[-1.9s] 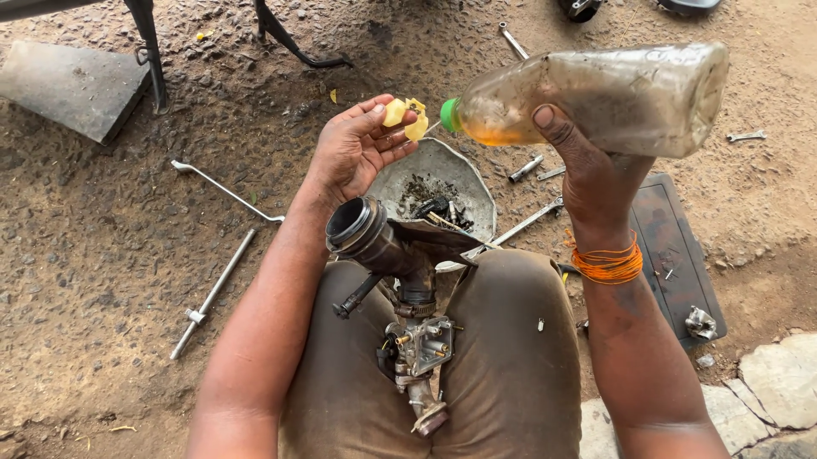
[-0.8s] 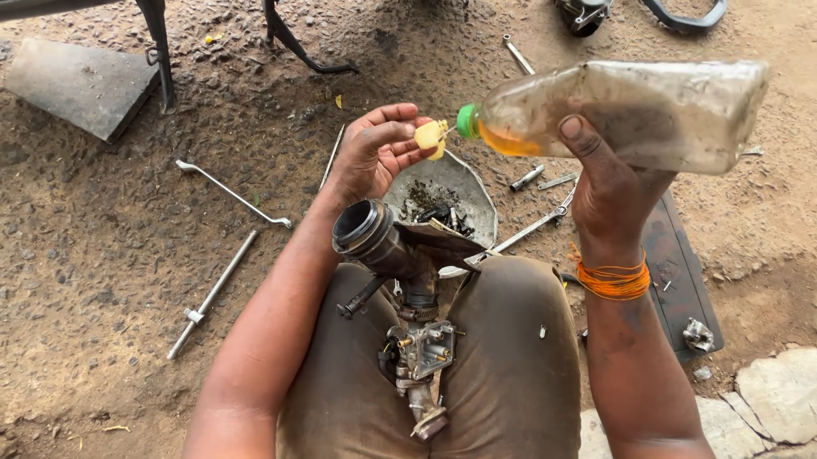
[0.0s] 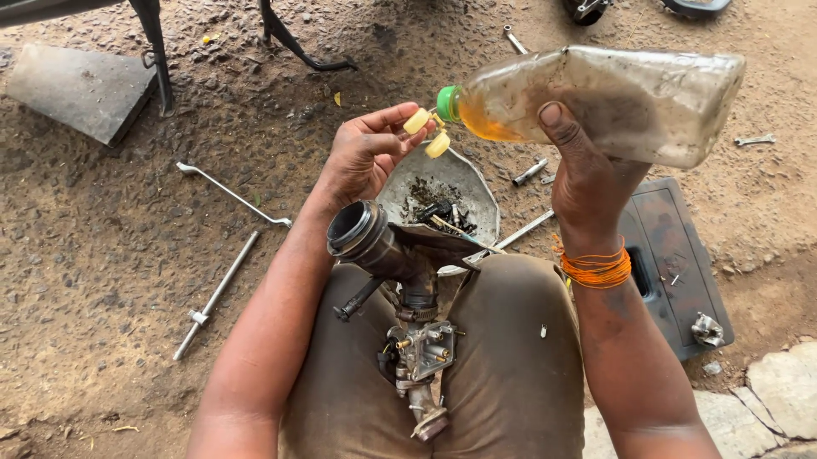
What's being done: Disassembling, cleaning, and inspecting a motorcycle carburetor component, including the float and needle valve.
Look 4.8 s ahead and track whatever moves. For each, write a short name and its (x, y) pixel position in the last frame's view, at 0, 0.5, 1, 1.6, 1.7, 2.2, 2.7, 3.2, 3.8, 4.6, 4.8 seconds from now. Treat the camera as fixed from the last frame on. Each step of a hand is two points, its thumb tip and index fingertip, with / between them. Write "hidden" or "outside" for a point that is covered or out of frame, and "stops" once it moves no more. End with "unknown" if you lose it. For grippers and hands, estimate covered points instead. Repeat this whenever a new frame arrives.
yellow plastic carburetor float: (429, 131) (411, 121) (401, 121) (399, 121) (395, 124) (382, 142) (373, 133) (384, 143) (408, 138) (425, 151) (419, 135)
clear plastic bottle with green cap: (597, 105) (621, 115) (607, 112) (622, 99) (651, 124) (585, 366) (574, 344) (585, 354) stops
left hand: (397, 146)/(415, 108) (395, 112)/(407, 107) (397, 124)/(408, 122) (401, 125)/(376, 94) (398, 127)/(379, 94) (378, 148)/(396, 158) (377, 145)/(373, 109) (383, 157)/(372, 118) (406, 148)/(402, 108) (405, 162)/(411, 141) (403, 147)/(396, 140)
right hand: (556, 115)/(598, 89) (579, 124)/(629, 93) (568, 122)/(614, 99) (589, 104)/(626, 79) (640, 125)/(643, 108) (595, 350)/(579, 352) (596, 341)/(577, 338) (646, 320)/(650, 321) (421, 159)/(425, 146) (528, 150)/(513, 169) (624, 266)/(617, 264)

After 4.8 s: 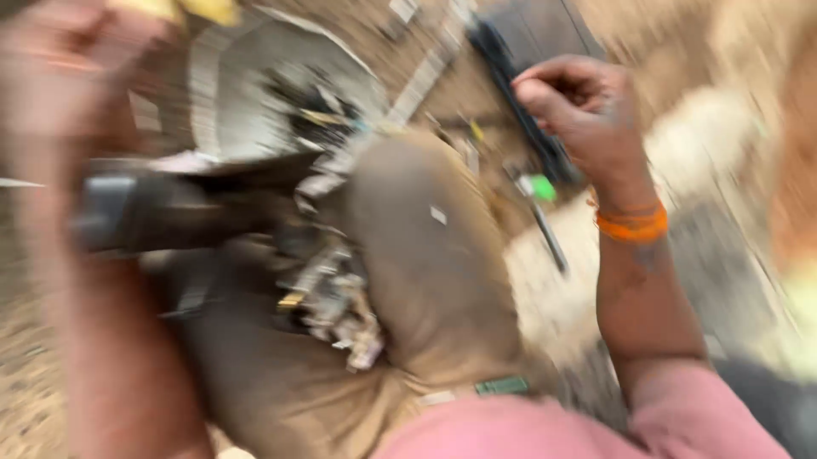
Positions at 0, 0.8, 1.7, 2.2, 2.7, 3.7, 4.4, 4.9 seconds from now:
yellow plastic carburetor float: (185, 8) (157, 14) (163, 31) (212, 29) (218, 15) (210, 6) (180, 9) outside
clear plastic bottle with green cap: (526, 187) (526, 187) (521, 184) (519, 182) outside outside (518, 188) (504, 199)
left hand: (170, 40)/(159, 32) (153, 53)/(128, 11) (163, 75)/(124, 21) (213, 71)/(183, 20) (225, 59)/(187, 3) (218, 55)/outside (179, 58)/outside (139, 46)/outside
right hand: (520, 85)/(512, 86) (471, 219)/(468, 202) (478, 131)/(489, 129) (529, 174)/(501, 205) outside outside (532, 177)/(527, 178) (527, 200)/(515, 197)

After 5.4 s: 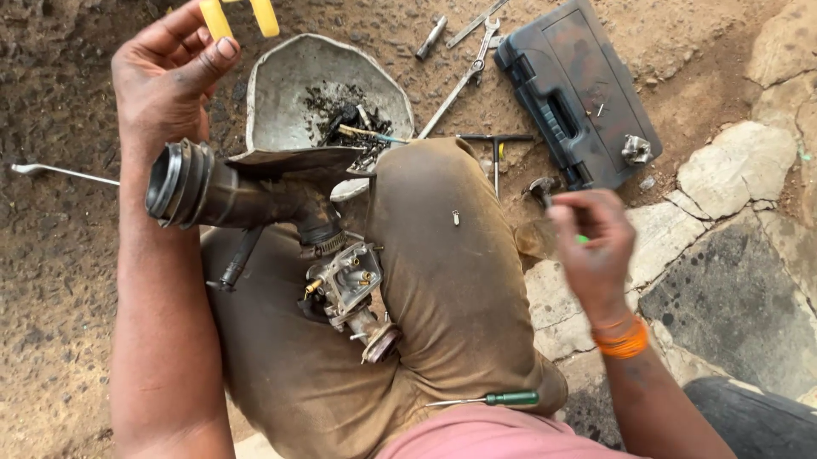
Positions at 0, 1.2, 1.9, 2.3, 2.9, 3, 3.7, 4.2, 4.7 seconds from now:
yellow plastic carburetor float: (240, 15) outside (302, 11) (312, 20) (317, 23) (316, 24) (316, 30) (328, 49) (329, 59)
left hand: (233, 49)/(208, 5) (224, 31)/outside (294, 72)/(268, 20) (302, 86)/(273, 24) (305, 89)/(280, 29) (305, 91)/(280, 28) (304, 98)/(282, 33) (309, 117)/(292, 47) (316, 131)/(295, 54)
right hand: (557, 207)/(557, 202) (438, 37)/(440, 35) outside outside outside outside outside (343, 5)/outside (356, 21)/outside

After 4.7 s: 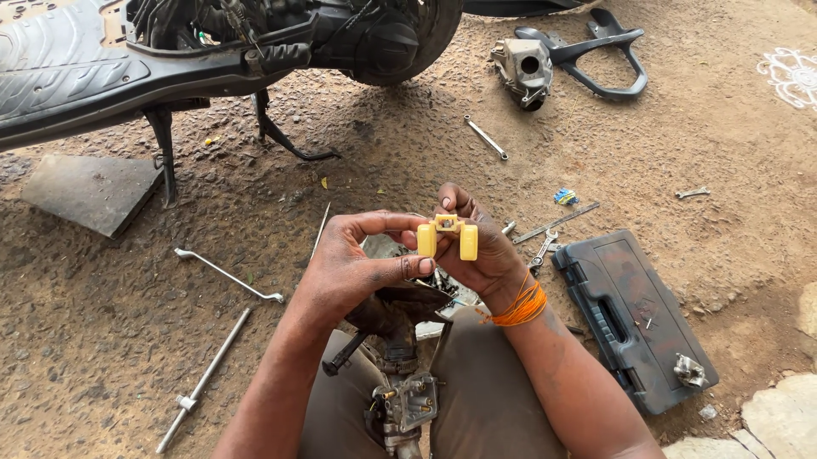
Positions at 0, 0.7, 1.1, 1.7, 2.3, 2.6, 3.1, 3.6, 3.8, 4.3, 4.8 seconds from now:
right hand: (468, 221)/(450, 203) (456, 220)/(446, 200) (456, 219)/(446, 200) (460, 217)/(446, 201) (465, 210)/(445, 197) (460, 203)/(447, 194) (459, 203)/(444, 195) (461, 202)/(445, 196) (470, 210)/(451, 202) (458, 215)/(442, 219) (461, 208)/(442, 224)

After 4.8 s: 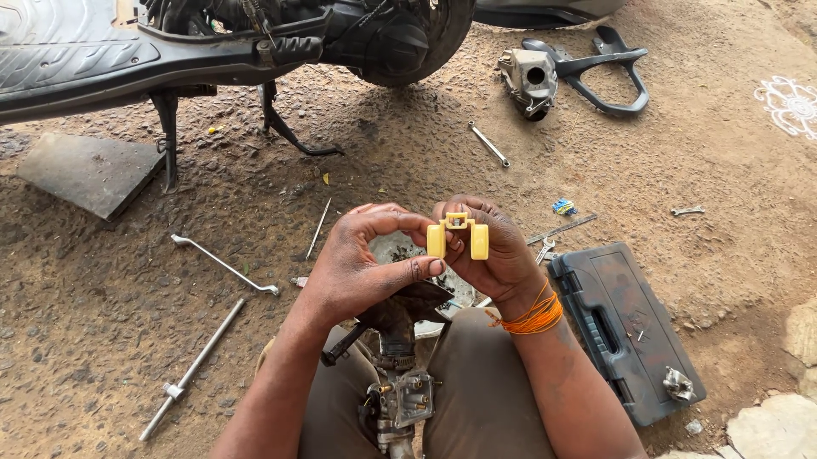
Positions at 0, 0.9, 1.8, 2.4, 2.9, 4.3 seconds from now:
yellow plastic carburetor float: (457, 236) (447, 220) (383, 193) (467, 153) stops
clear plastic bottle with green cap: hidden hidden (577, 403) (618, 347) (716, 216) (663, 128)
left hand: (440, 273)/(433, 240) (434, 260)/(420, 236) (373, 244)/(367, 238) (447, 184)/(439, 158) (452, 177)/(436, 161) (457, 182)/(437, 164)
right hand: (471, 208)/(450, 222) (512, 204)/(492, 198) (604, 358)/(633, 364) (560, 434)/(549, 434) (720, 250)/(730, 230) (702, 132)/(698, 110)

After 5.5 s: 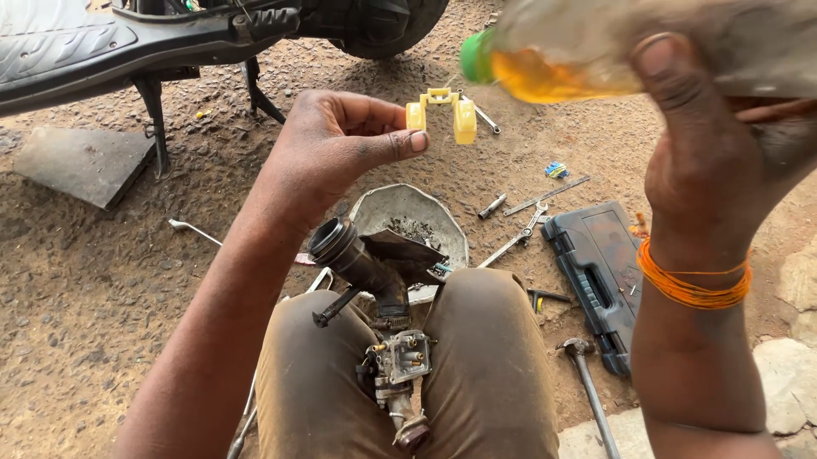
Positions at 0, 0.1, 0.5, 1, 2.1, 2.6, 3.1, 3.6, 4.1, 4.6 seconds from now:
yellow plastic carburetor float: (440, 115) (438, 114) (419, 127) (441, 179) (429, 178) (463, 176) (453, 235) (434, 307) (428, 311) (426, 310)
clear plastic bottle with green cap: (651, 46) (677, 40) (589, 311) hidden hidden hidden hidden hidden hidden hidden
carburetor with black intake hose: (392, 324) (392, 324) (392, 324) (392, 324) (392, 324) (386, 303) (410, 299) (420, 301) stops
left hand: (425, 145)/(412, 128) (426, 143)/(413, 128) (403, 152)/(396, 139) (403, 187)/(387, 179) (419, 207)/(408, 189) (394, 228)/(349, 196) (365, 208)/(341, 221) stops
right hand: (666, 73)/(699, 47) (705, 63)/(725, 37) (606, 314)/(593, 307) (583, 360)/(585, 368) (444, 202)/(451, 165) (475, 191)/(489, 163) (470, 251)/(481, 218) (449, 327)/(456, 285) (443, 333)/(447, 290) (440, 332)/(444, 292)

